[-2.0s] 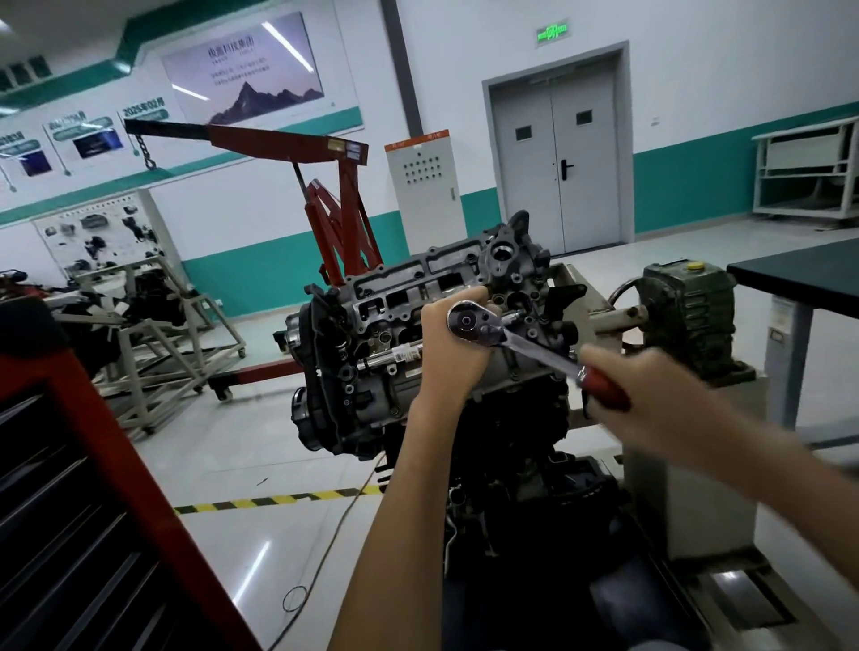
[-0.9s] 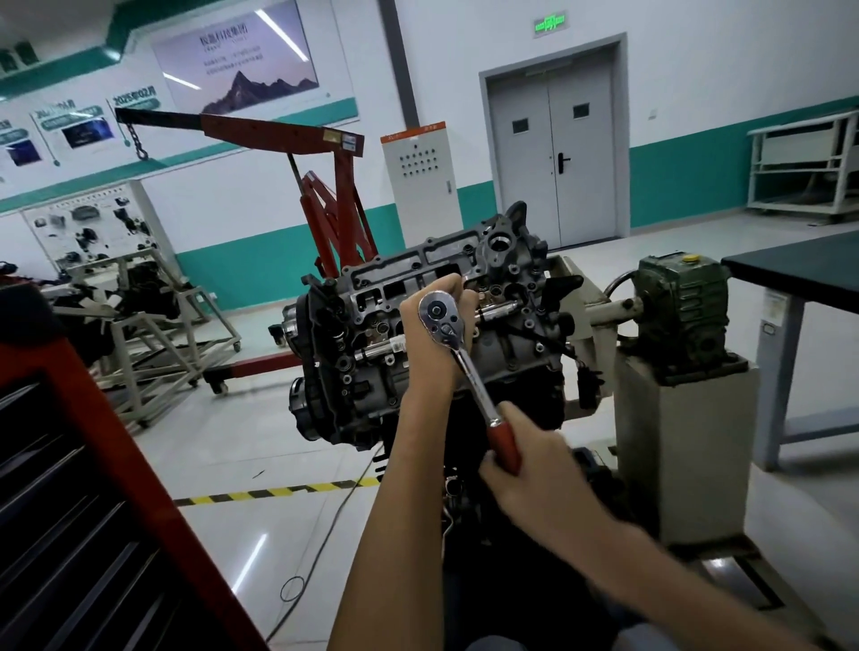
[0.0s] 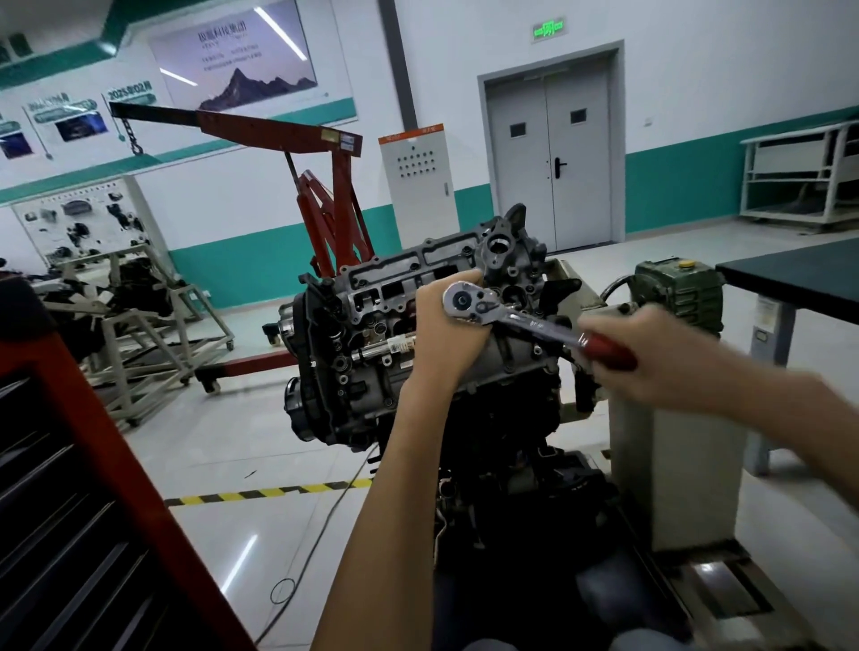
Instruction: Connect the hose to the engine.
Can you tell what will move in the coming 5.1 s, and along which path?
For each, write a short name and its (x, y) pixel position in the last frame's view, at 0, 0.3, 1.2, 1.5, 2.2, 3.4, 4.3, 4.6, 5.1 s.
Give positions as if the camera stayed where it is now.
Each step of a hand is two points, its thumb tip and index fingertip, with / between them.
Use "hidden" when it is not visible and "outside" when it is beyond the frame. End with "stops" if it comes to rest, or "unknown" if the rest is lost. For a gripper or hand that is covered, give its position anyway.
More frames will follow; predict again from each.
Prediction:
ratchet wrench with red handle: (548, 332) (511, 379) (504, 385) (542, 315) (544, 332) (467, 395) (514, 368) (524, 359) (534, 341)
left hand: (490, 297)/(475, 321) (481, 289)/(479, 304) (516, 269)/(490, 312) (489, 271)/(470, 323) (486, 274)/(467, 323) (464, 277)/(462, 322) (473, 278)/(459, 328) (477, 276)/(470, 325) (480, 278)/(458, 325)
right hand: (591, 371)/(588, 368) (524, 443)/(531, 426) (471, 452)/(480, 462) (578, 343)/(582, 341) (581, 369)/(586, 370) (458, 459)/(467, 459) (537, 423)/(541, 419) (550, 412)/(556, 409) (574, 377)/(569, 372)

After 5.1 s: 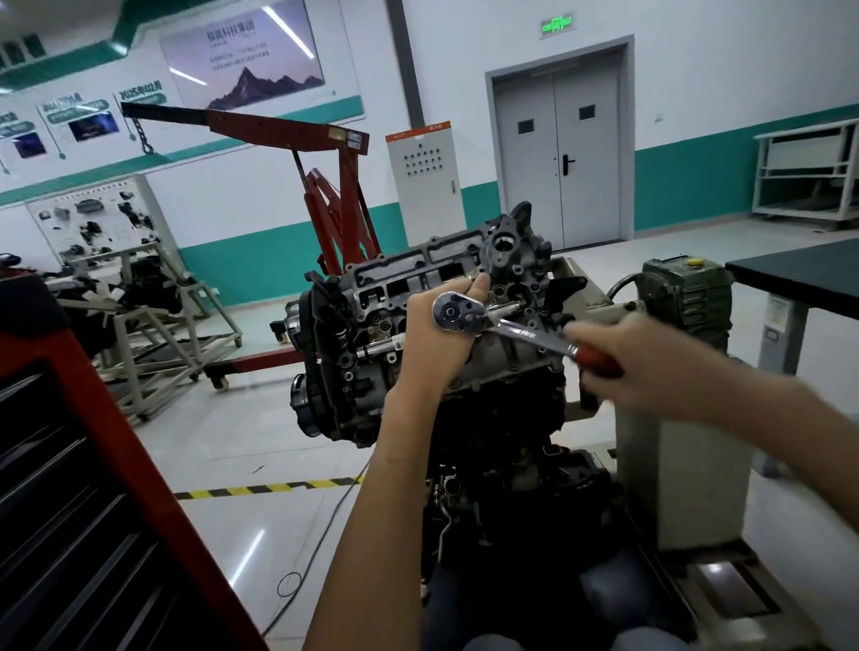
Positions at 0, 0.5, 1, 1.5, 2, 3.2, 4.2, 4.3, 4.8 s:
ratchet wrench with red handle: (537, 340) (487, 389) (503, 381) (540, 327) (513, 371) (485, 390) (531, 343) (541, 329) (511, 370)
right hand: (577, 376)/(572, 371) (487, 454)/(490, 443) (509, 440)/(513, 429) (584, 355)/(578, 346) (533, 429)/(536, 424) (471, 458)/(483, 455) (573, 382)/(568, 374) (586, 360)/(578, 351) (534, 430)/(533, 419)

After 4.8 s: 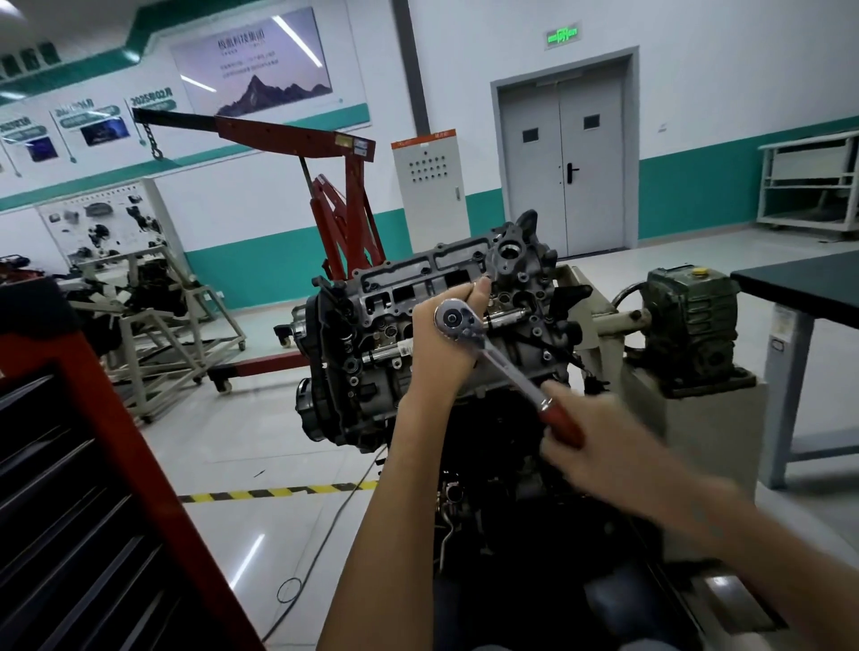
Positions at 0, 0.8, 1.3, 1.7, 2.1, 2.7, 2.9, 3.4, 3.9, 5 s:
ratchet wrench with red handle: (517, 377) (536, 339) (478, 399) (535, 354) (507, 383) (481, 398) (540, 353) (488, 392) (531, 381) (532, 358)
left hand: (487, 283)/(472, 334) (485, 280)/(466, 330) (478, 281)/(469, 325) (481, 276)/(476, 323) (477, 280)/(465, 332) (483, 276)/(478, 321) (491, 276)/(477, 323) (486, 274)/(484, 319) (500, 271)/(493, 317) (504, 276)/(480, 322)
right hand: (539, 437)/(539, 427) (579, 375)/(574, 369) (473, 466)/(479, 458) (574, 396)/(567, 385) (525, 444)/(527, 435) (465, 470)/(466, 461) (579, 403)/(573, 401) (479, 462)/(486, 458) (541, 444)/(550, 438) (565, 414)/(559, 407)

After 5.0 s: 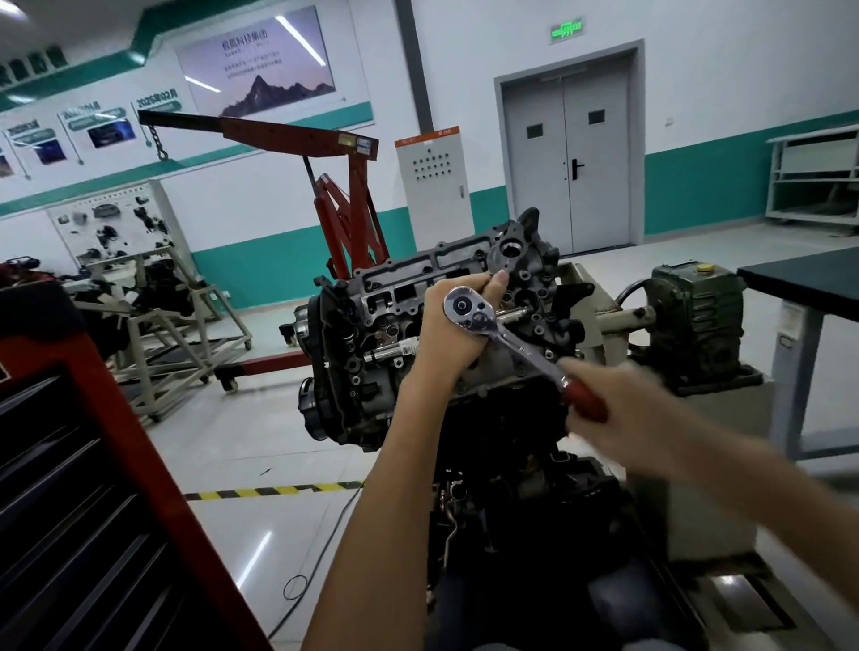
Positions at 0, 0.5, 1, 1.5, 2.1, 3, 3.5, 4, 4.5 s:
ratchet wrench with red handle: (533, 357) (482, 393) (547, 362) (547, 353) (502, 386) (570, 343) (499, 386) (525, 377) (572, 325)
left hand: (504, 275)/(480, 322) (497, 269)/(491, 317) (506, 276)/(496, 322) (511, 281)/(488, 322) (497, 272)/(491, 317) (520, 281)/(497, 319) (497, 272)/(494, 312) (502, 280)/(501, 312) (512, 280)/(489, 317)
right hand: (566, 413)/(560, 406) (459, 470)/(470, 471) (574, 418)/(573, 406) (585, 410)/(583, 403) (496, 460)/(521, 459) (603, 392)/(600, 386) (482, 459)/(494, 459) (530, 444)/(546, 449) (610, 364)/(608, 359)

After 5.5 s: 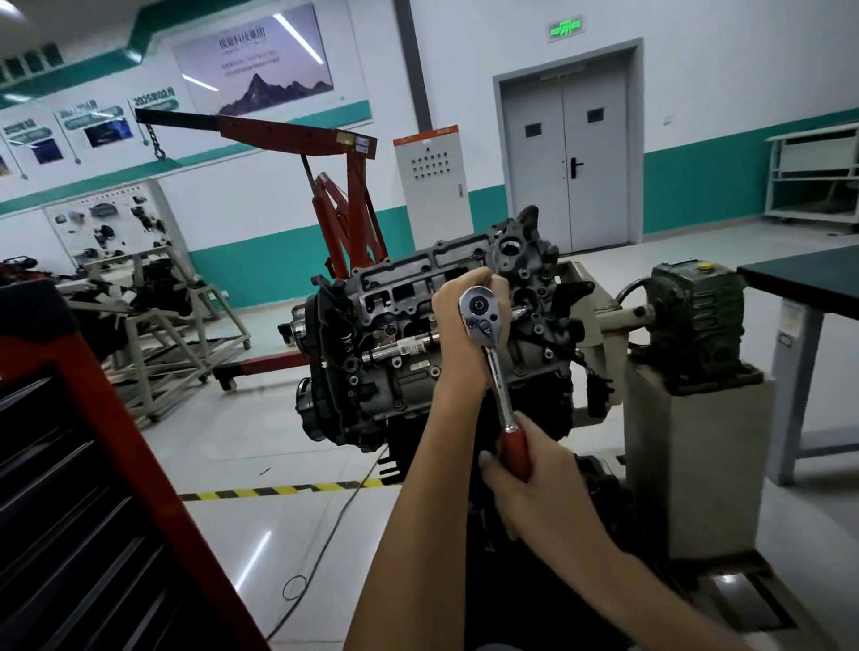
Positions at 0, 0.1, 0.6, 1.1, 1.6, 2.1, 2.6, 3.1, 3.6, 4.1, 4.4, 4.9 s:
ratchet wrench with red handle: (501, 389) (489, 390) (544, 363) (562, 335) (494, 392) (529, 374) (561, 326) (497, 390) (517, 384) (564, 327) (500, 389) (563, 347)
left hand: (496, 280)/(492, 308) (498, 279)/(494, 310) (507, 281)/(502, 313) (508, 292)/(486, 319) (500, 283)/(494, 315) (500, 285)/(491, 315) (509, 292)/(482, 312) (504, 285)/(491, 317) (501, 286)/(488, 312) (509, 301)/(490, 324) (501, 285)/(490, 310) (514, 287)/(494, 313)
right hand: (479, 454)/(489, 455) (462, 457)/(469, 460) (562, 423)/(569, 422) (599, 380)/(598, 377) (474, 456)/(482, 456) (534, 434)/(546, 427) (598, 364)/(602, 362) (481, 462)/(488, 461) (516, 447)/(527, 446) (605, 362)/(602, 355) (482, 456)/(495, 457) (598, 396)/(598, 387)

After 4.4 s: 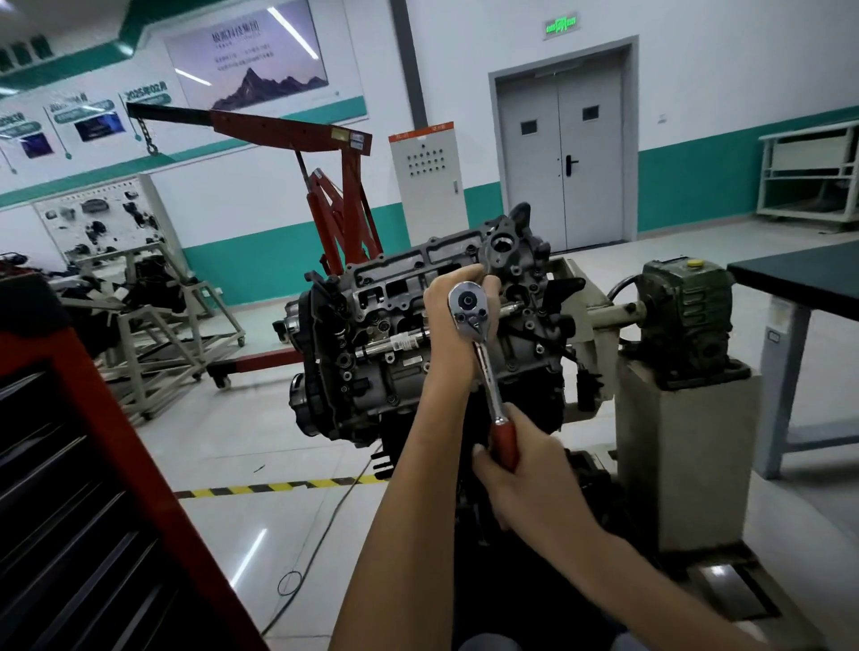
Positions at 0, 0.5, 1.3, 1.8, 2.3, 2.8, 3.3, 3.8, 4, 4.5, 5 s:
ratchet wrench with red handle: (490, 383) (552, 341) (524, 370) (557, 322) (504, 379) (492, 379) (550, 328) (529, 347) (559, 317) (525, 360) (479, 379)
left hand: (492, 280)/(480, 304) (504, 282)/(484, 307) (495, 281)/(486, 312) (500, 295)/(483, 314) (493, 282)/(490, 312) (490, 279)/(482, 306) (498, 282)/(479, 309) (494, 285)/(479, 308) (505, 290)/(496, 306) (488, 297)/(480, 314) (495, 277)/(487, 304)
right hand: (473, 447)/(485, 449) (585, 389)/(586, 380) (536, 428)/(543, 415) (598, 360)/(587, 350) (502, 446)/(509, 441) (475, 451)/(488, 450) (588, 370)/(584, 367) (560, 410)/(560, 406) (602, 348)/(602, 343) (553, 420)/(552, 412) (455, 451)/(465, 453)

